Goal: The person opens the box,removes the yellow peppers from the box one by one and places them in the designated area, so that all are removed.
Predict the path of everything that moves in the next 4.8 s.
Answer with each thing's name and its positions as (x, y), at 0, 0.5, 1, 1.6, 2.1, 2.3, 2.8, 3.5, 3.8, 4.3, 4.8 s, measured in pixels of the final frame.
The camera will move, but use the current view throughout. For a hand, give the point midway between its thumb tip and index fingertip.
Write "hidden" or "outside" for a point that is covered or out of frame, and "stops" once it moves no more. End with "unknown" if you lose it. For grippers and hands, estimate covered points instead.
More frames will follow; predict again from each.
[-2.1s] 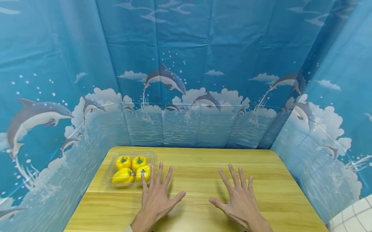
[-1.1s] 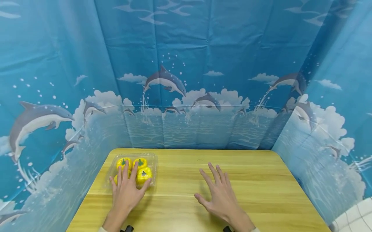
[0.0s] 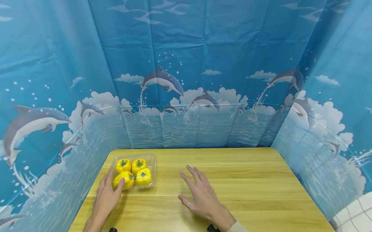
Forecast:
clear plastic clamshell box: (133, 172) (133, 172) (135, 173) (139, 175) (144, 178) (145, 178) (148, 179) (152, 181) (154, 182) (158, 182) (161, 183)
yellow bell pepper: (144, 177) (144, 177) (145, 177) (149, 180) (154, 183) (155, 184) (157, 185) (161, 187) (164, 189) (167, 189) (172, 190)
left hand: (122, 172) (123, 172) (124, 172) (130, 174) (135, 175) (136, 176) (138, 177) (143, 178) (145, 180) (148, 181) (152, 183)
right hand: (184, 184) (178, 187) (173, 188) (168, 190) (168, 192) (167, 193) (168, 194) (173, 195) (176, 195) (181, 195) (186, 194)

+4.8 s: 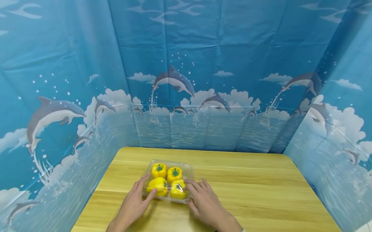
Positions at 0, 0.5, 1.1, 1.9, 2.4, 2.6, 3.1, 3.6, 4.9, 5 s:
clear plastic clamshell box: (168, 182) (171, 181) (174, 182) (180, 183) (184, 184) (187, 184) (190, 184) (195, 184) (205, 186) (206, 186)
yellow bell pepper: (178, 189) (182, 190) (186, 190) (193, 191) (197, 192) (200, 192) (204, 191) (209, 193) (219, 193) (220, 193)
left hand: (159, 181) (162, 182) (165, 185) (171, 188) (175, 190) (177, 191) (180, 192) (185, 192) (194, 194) (195, 194)
right hand: (192, 195) (196, 195) (201, 194) (207, 194) (213, 194) (215, 194) (219, 193) (225, 193) (232, 193) (232, 193)

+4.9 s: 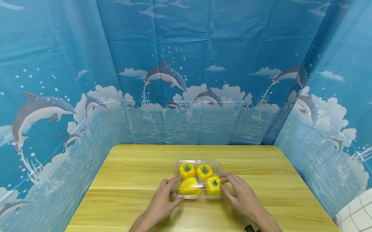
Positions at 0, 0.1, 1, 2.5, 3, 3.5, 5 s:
right hand: (226, 184) (226, 185) (226, 185) (195, 192) (186, 195) stops

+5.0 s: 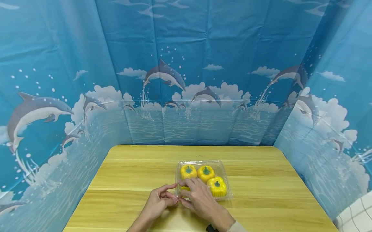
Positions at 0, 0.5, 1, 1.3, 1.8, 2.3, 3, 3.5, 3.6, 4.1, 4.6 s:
right hand: (184, 198) (183, 197) (187, 196) (192, 192) (198, 188) (208, 188) (218, 188) (219, 185) (219, 185) (221, 181) (220, 172)

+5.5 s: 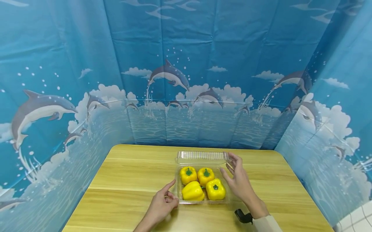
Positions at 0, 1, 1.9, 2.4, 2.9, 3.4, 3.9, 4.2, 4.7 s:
left hand: (183, 190) (185, 191) (185, 188) (184, 187) (185, 186) (188, 184) (190, 183) stops
right hand: (230, 160) (228, 163) (225, 167) (225, 170) (224, 170) (225, 170) (224, 171) (223, 171) (219, 179)

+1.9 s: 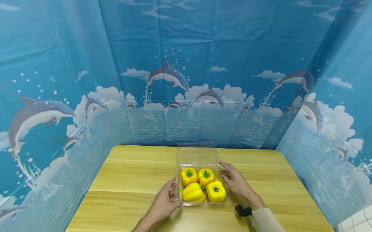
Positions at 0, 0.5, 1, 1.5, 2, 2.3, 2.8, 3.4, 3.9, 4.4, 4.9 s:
left hand: (185, 190) (184, 189) (185, 188) (189, 186) (190, 185) (191, 183) stops
right hand: (226, 168) (225, 171) (225, 171) (225, 171) (225, 172) (223, 173) (219, 181) (217, 192) (216, 193) (218, 191) (221, 188)

